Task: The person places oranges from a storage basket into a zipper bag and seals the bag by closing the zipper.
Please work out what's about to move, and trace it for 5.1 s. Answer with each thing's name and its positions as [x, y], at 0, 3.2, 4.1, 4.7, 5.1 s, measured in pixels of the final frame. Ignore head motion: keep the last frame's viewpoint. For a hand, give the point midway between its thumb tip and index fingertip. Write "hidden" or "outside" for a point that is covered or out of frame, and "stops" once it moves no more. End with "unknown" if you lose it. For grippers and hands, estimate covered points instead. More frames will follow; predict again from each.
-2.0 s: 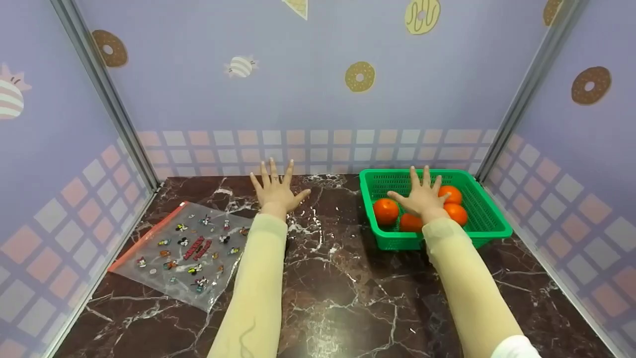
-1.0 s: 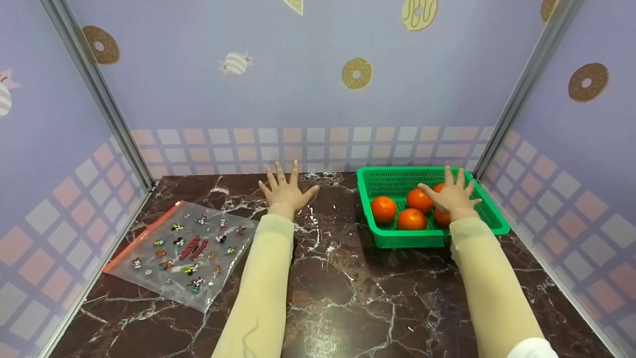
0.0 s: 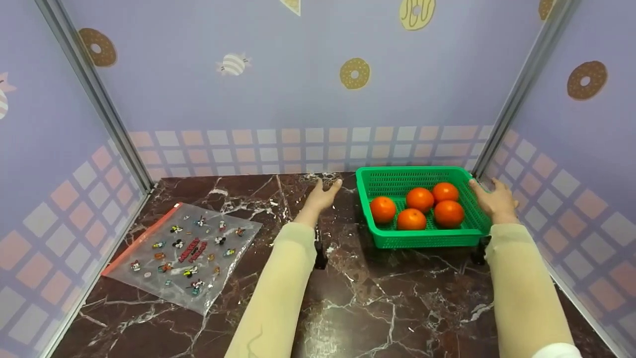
green plastic basket: [429, 205] [409, 211] [393, 216] [378, 222] [368, 225]
orange: [448, 214] [431, 221] [416, 227] [403, 232] [394, 235]
left hand: [325, 175] [340, 206] [322, 212] [304, 219] [294, 223]
right hand: [479, 175] [467, 207] [454, 211] [440, 218] [431, 221]

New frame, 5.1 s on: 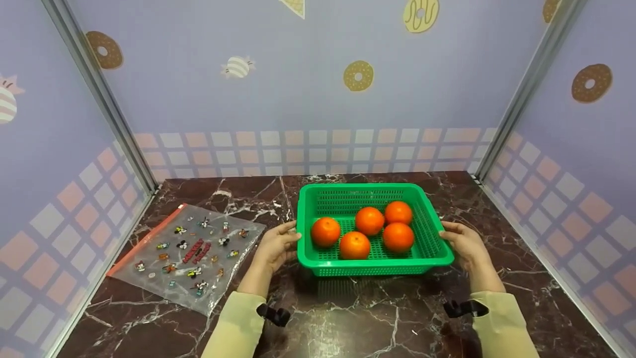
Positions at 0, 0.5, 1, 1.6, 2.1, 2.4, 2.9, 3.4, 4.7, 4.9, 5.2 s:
green plastic basket: [372, 227] [363, 231] [356, 234] stops
orange: [397, 238] [390, 241] [383, 243] stops
left hand: [297, 224] [286, 227] [278, 229] [275, 230] [275, 230] [275, 229] [275, 229] [240, 220] [202, 228] stops
right hand: [435, 223] [426, 227] [420, 229] [416, 223] stops

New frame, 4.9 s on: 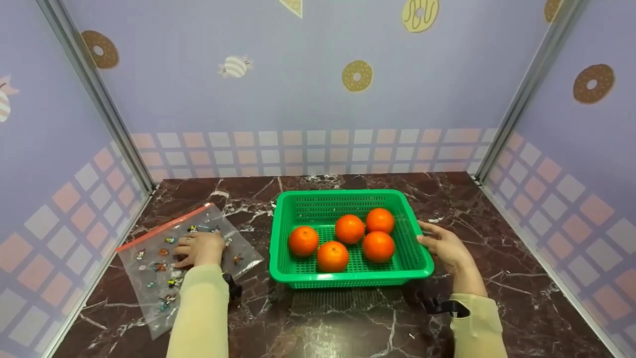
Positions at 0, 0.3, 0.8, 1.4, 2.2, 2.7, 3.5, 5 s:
clear printed bag with red zipper: [187, 263] [186, 265] [180, 265] [176, 263] [189, 251] stops
left hand: [198, 229] [200, 232] [201, 237] [209, 228] [225, 239] [224, 245] [248, 225] [243, 234]

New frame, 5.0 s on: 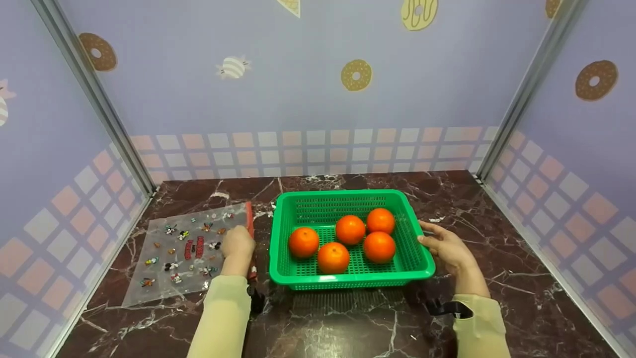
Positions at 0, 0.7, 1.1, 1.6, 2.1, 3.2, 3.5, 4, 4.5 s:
clear printed bag with red zipper: [193, 253] [194, 247] [204, 243] [224, 234] [234, 233] stops
left hand: [243, 235] [235, 230] [240, 217] [256, 209] [264, 212] stops
right hand: [414, 224] [413, 225] [414, 225] [414, 224] [414, 224] [364, 207] [339, 207] [299, 207] [275, 209]

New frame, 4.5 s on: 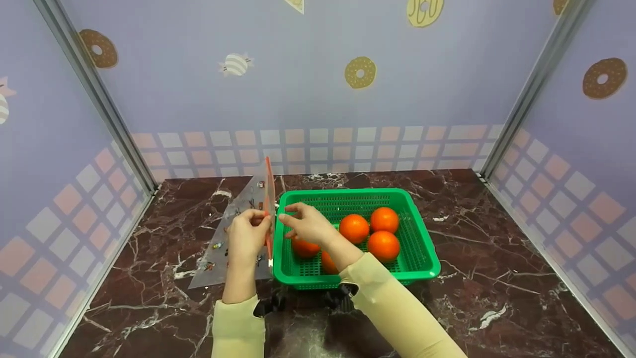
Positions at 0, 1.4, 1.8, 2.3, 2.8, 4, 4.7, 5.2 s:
clear printed bag with red zipper: [240, 232] [247, 230] [252, 213] [255, 214] [264, 216] [270, 220] stops
left hand: [266, 212] [260, 212] [229, 198] [214, 205] [241, 202] [256, 203] stops
right hand: [279, 208] [274, 213] [291, 206] [305, 204] [303, 208] [306, 203] [319, 209] [334, 211]

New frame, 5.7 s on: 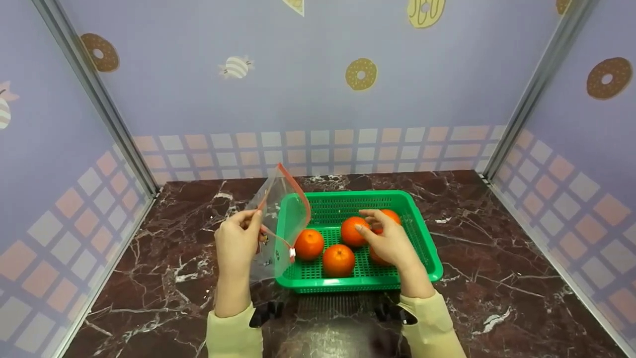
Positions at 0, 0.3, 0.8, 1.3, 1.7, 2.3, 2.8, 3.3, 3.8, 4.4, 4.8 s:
orange: [384, 250] [384, 250] [384, 250] [384, 250] [386, 251] [387, 253] [387, 252] [386, 247] [384, 241] [382, 234] [381, 230]
right hand: [353, 215] [361, 223] [369, 232] [372, 240] [372, 243] [377, 247] [377, 244] [376, 238] [375, 231] [373, 222] [372, 218]

